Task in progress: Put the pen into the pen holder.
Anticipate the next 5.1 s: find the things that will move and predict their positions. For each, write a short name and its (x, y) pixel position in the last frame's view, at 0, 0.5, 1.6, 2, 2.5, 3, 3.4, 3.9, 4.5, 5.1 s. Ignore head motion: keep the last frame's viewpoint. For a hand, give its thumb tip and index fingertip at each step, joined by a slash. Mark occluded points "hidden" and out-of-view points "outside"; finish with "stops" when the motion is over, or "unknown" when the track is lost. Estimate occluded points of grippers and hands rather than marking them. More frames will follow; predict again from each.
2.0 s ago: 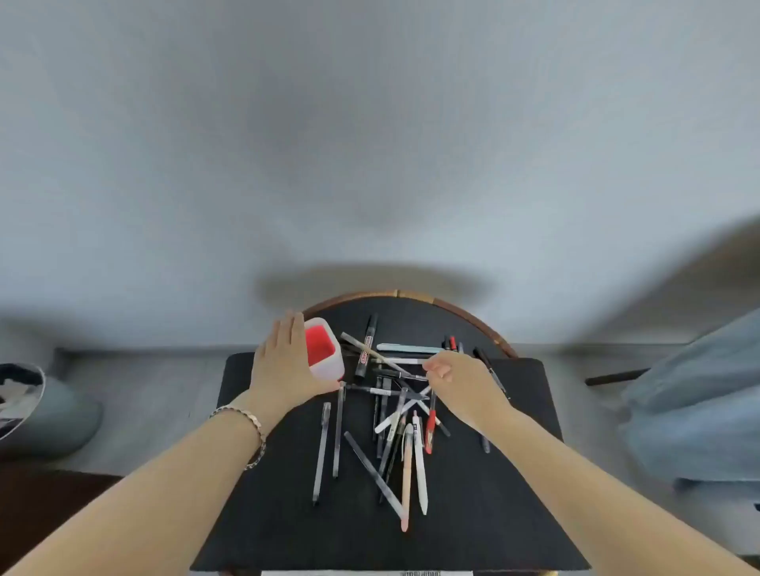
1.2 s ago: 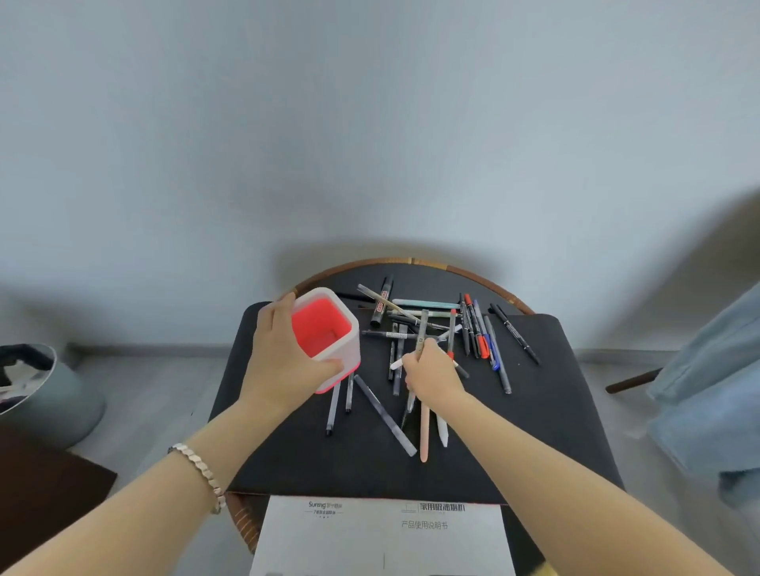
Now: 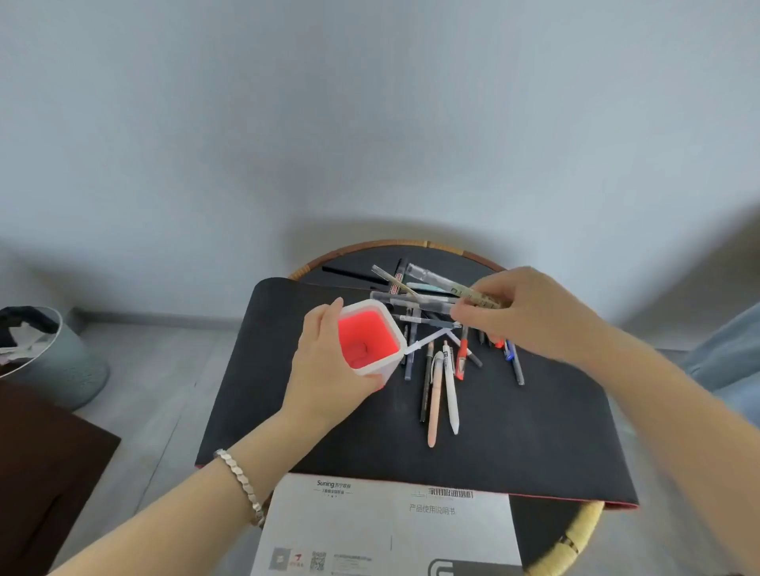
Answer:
white and pink pen holder: (370, 341) (415, 353) (382, 360) (382, 370) (395, 382) (395, 378) (397, 378) (407, 390) stops
clear pen with yellowish label: (454, 287) (463, 300) (352, 353) (352, 365) (372, 360) (363, 363) (368, 363) hidden hidden hidden
translucent gray pen: (418, 302) (403, 351) (371, 361) (370, 368) hidden hidden hidden hidden hidden hidden
peach and white pair of pens: (443, 394) (443, 394) (443, 394) (455, 390) (421, 348) (406, 381) (409, 379) (411, 377) stops
frosted white pen: (430, 338) (430, 338) (430, 338) (430, 338) (430, 338) (430, 338) (464, 355) (497, 349) (423, 253) hidden
red gel pen: (463, 350) (463, 350) (463, 350) (463, 350) (463, 350) (463, 322) (485, 349) (518, 324) (501, 301) (488, 316)
gray gel pen: (464, 349) (464, 349) (464, 349) (464, 349) (464, 349) (457, 340) (470, 352) (484, 319) (474, 297) (462, 313)
left hand: (387, 370)/(343, 294) (427, 381)/(392, 309) (398, 388)/(351, 315) (400, 399)/(358, 328) (431, 414)/(392, 347) (415, 402)/(371, 333) (418, 404)/(373, 336) (446, 335)/(402, 259) (414, 262)/(428, 240) (375, 359)/(387, 349)
right hand: (448, 302)/(471, 328) (484, 318)/(464, 301) (454, 349)/(461, 340) (444, 398)/(458, 382) (388, 365)/(397, 365) (459, 341)/(473, 341) (489, 370)/(491, 387) (503, 344)/(501, 362) (491, 328)/(485, 342) (479, 348)/(471, 357)

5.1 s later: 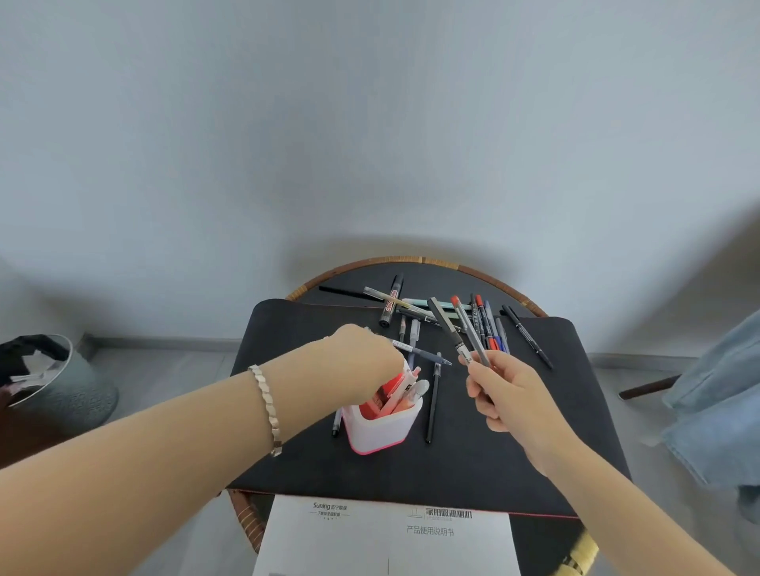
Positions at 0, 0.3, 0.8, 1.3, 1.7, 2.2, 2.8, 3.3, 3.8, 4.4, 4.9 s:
white and pink pen holder: (381, 416) (381, 416) (381, 416) (386, 406) (388, 400) (386, 404) (450, 391) (460, 400) (460, 402) (462, 397) (462, 393)
peach and white pair of pens: (404, 393) (404, 393) (404, 393) (394, 398) (403, 391) (401, 398) (467, 377) hidden hidden hidden hidden
red gel pen: (471, 331) (450, 323) (443, 345) (396, 377) hidden hidden hidden hidden hidden hidden hidden
gray gel pen: (450, 329) (432, 322) (365, 361) hidden hidden hidden hidden hidden hidden hidden hidden
dark pen with red marking: (420, 353) (420, 353) (420, 353) (420, 353) (395, 345) (436, 371) (603, 275) (518, 335) (508, 350) (463, 390) (479, 387)
slim black pen with clear cap: (433, 400) (433, 400) (433, 400) (433, 400) (433, 400) (433, 400) (571, 294) (483, 388) hidden hidden hidden
left hand: (363, 378)/(377, 367) (411, 332)/(417, 303) (378, 315)/(386, 303) (403, 425)/(367, 343) (404, 418)/(363, 334) (411, 424)/(362, 345) (473, 409)/(434, 331) (477, 423)/(443, 342) (484, 427)/(443, 348) (481, 425)/(438, 339) (481, 424)/(442, 346)
right hand: (465, 363)/(456, 373) (445, 354)/(433, 356) (469, 362)/(446, 357) (389, 343)/(389, 341) (421, 358)/(416, 345) (427, 388)/(448, 400) (533, 303)/(538, 301) (514, 348)/(506, 321) (491, 351)/(493, 334) (463, 342)/(445, 315) (495, 348)/(508, 345)

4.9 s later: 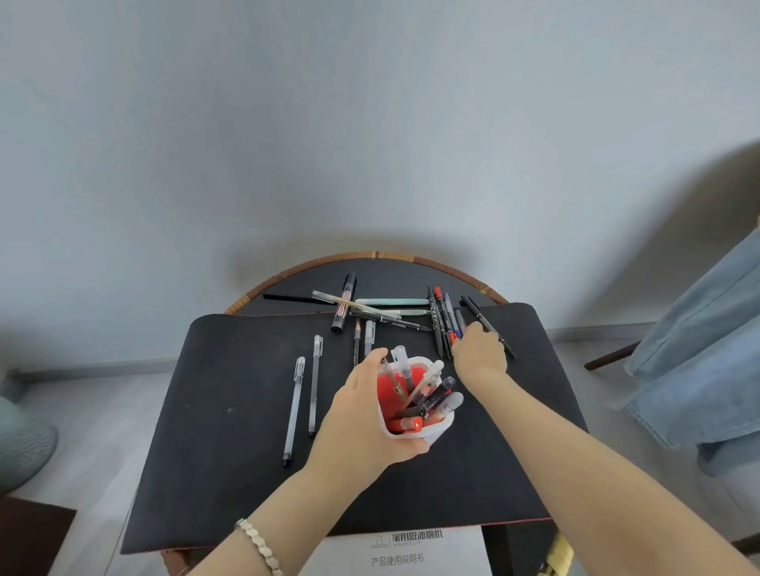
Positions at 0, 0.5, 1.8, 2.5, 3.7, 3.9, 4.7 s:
white and pink pen holder: (417, 406) (414, 408) (427, 417) (422, 422) (410, 427) stops
blue pen: (454, 316) (466, 322) (407, 384) (396, 376) (386, 383) stops
long gray pen: (462, 323) (487, 350) (494, 322) (430, 393) (431, 410) (431, 410) hidden
red-capped marker: (445, 316) (445, 316) (445, 316) (445, 316) (489, 299) (475, 307) hidden
black pen with clip: (487, 324) (487, 324) (487, 324) (487, 324) (498, 311) (485, 276) (424, 402)
left hand: (440, 437)/(394, 352) (450, 442)/(397, 356) (432, 427)/(406, 354) (444, 437)/(400, 342) (419, 368)/(379, 277) (421, 322)/(417, 258) (400, 364)/(416, 320)
right hand: (456, 343)/(470, 338) (474, 355)/(481, 364) (500, 287)/(519, 232) (438, 377)/(421, 367) (499, 333)/(509, 346) (487, 309)/(499, 352) (423, 346)/(417, 295)

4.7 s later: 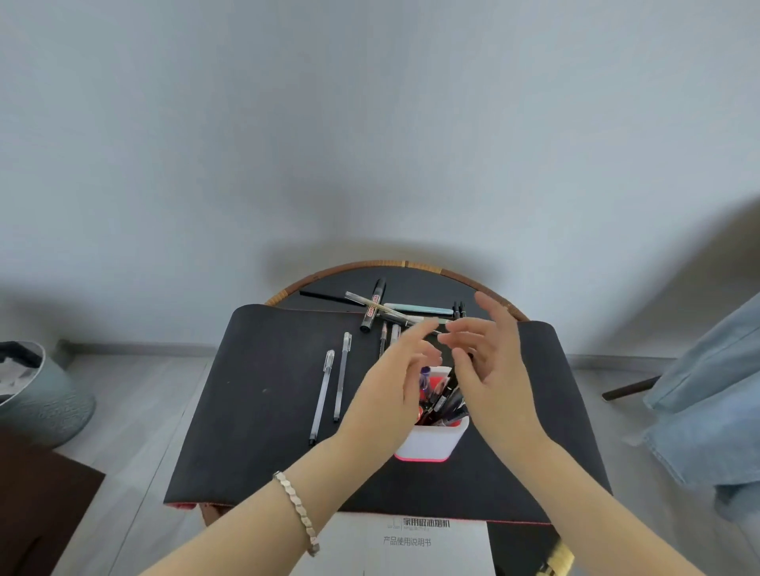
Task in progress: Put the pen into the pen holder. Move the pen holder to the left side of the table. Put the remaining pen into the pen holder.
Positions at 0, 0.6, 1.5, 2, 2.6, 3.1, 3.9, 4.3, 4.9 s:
white and pink pen holder: (433, 422) (433, 422) (428, 419) (429, 420) (434, 423) (461, 400) (397, 408) stops
blue pen: (425, 380) (425, 380) (413, 371) (423, 378) (445, 387) (485, 362) (412, 375) (405, 377) (417, 376)
pair of clear gel pens: (332, 386) (335, 362) (345, 362) (385, 326) (435, 340) (462, 347) (386, 363) (390, 365) (397, 369)
pencil and gray pen pair: (389, 338) (389, 338) (389, 338) (389, 338) (389, 338) (393, 348) (330, 286) (373, 348) (385, 384)
left hand: (428, 360)/(446, 322) (342, 360)/(326, 334) (348, 377)/(335, 377) (421, 326)/(419, 309) (442, 360)/(449, 329) (397, 356)/(374, 342) (346, 290)/(355, 273) (388, 347)/(390, 312) (409, 338)/(419, 316)
right hand: (450, 346)/(450, 299) (426, 429)/(462, 331) (419, 437)/(436, 366) (421, 442)/(436, 369) (422, 445)/(433, 369) (448, 417)/(472, 345) (386, 430)/(410, 358) (383, 431)/(412, 355) (394, 432)/(411, 366)

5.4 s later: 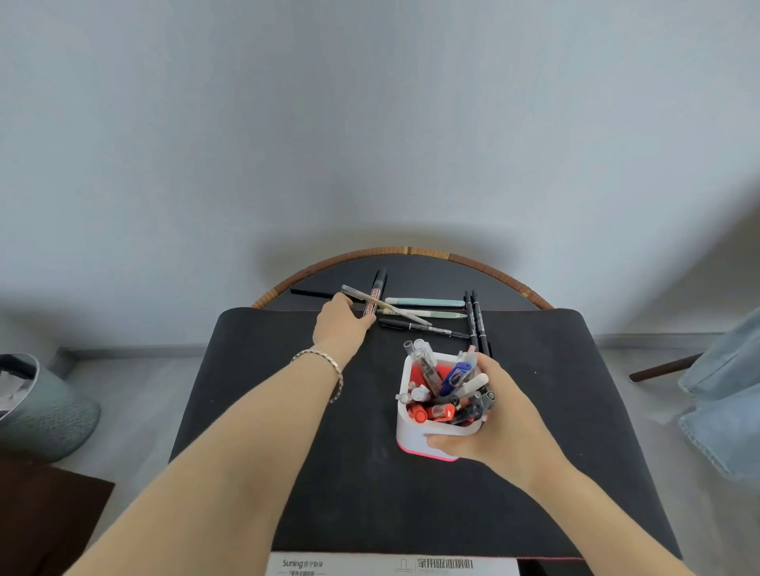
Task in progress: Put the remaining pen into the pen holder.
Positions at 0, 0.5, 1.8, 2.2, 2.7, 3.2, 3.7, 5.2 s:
beige slim pen: (385, 305) (386, 323) (329, 300) (407, 393) (428, 382) (428, 374) (423, 372) hidden
thick black marker: (374, 297) (364, 337) (311, 307) (391, 331) (418, 319) (399, 320) (363, 344) (418, 322)
left hand: (372, 312)/(351, 303) (355, 339)/(341, 356) (297, 330)/(310, 294) (330, 371)/(372, 355) (369, 340)/(417, 331) (410, 339)/(397, 271) (383, 369)/(373, 367) (448, 355)/(433, 350)
right hand: (425, 438)/(449, 353) (426, 438)/(447, 363) (426, 434)/(448, 365) (421, 439)/(443, 358) (425, 446)/(446, 358) (427, 442)/(447, 361) (451, 357)/(467, 309) (468, 314)/(457, 299)

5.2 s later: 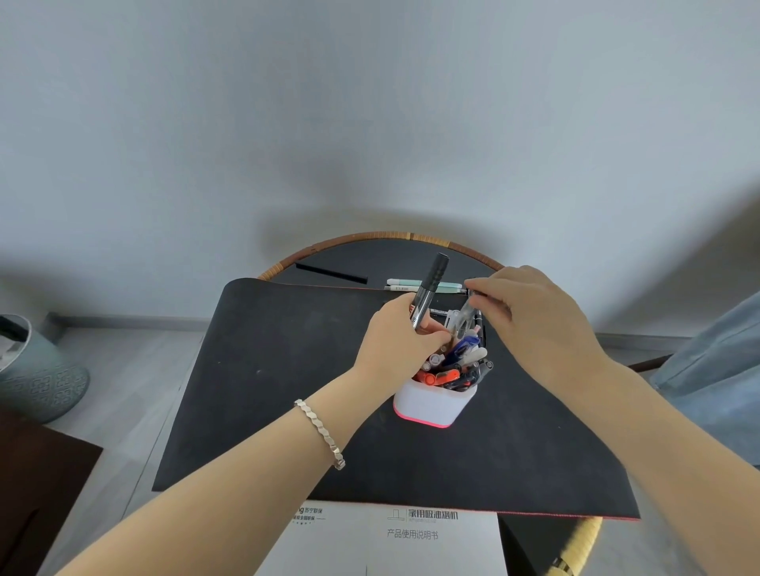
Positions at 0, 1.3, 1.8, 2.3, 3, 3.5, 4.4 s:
white and pink pen holder: (437, 386) (437, 386) (437, 386) (445, 382) (413, 386) (406, 388) (411, 383)
blue pen: (465, 346) (465, 346) (465, 346) (463, 345) (409, 348) (404, 356) (413, 351)
thick black marker: (427, 292) (423, 308) (429, 327) (435, 345) (394, 346) stops
pair of thin black markers: (481, 303) (481, 303) (481, 303) (518, 296) (473, 343) (422, 324) (430, 327)
left hand: (449, 328)/(436, 321) (449, 323)/(458, 244) (441, 335)/(459, 308) (465, 400)/(468, 294) (432, 393)/(413, 285) (429, 396)/(417, 306) (430, 383)/(414, 313)
right hand: (473, 288)/(462, 276) (486, 337)/(471, 315) (481, 317)/(499, 311) (508, 328)/(515, 324) (478, 348)/(521, 362) (402, 314)/(408, 302) (425, 312)/(407, 299)

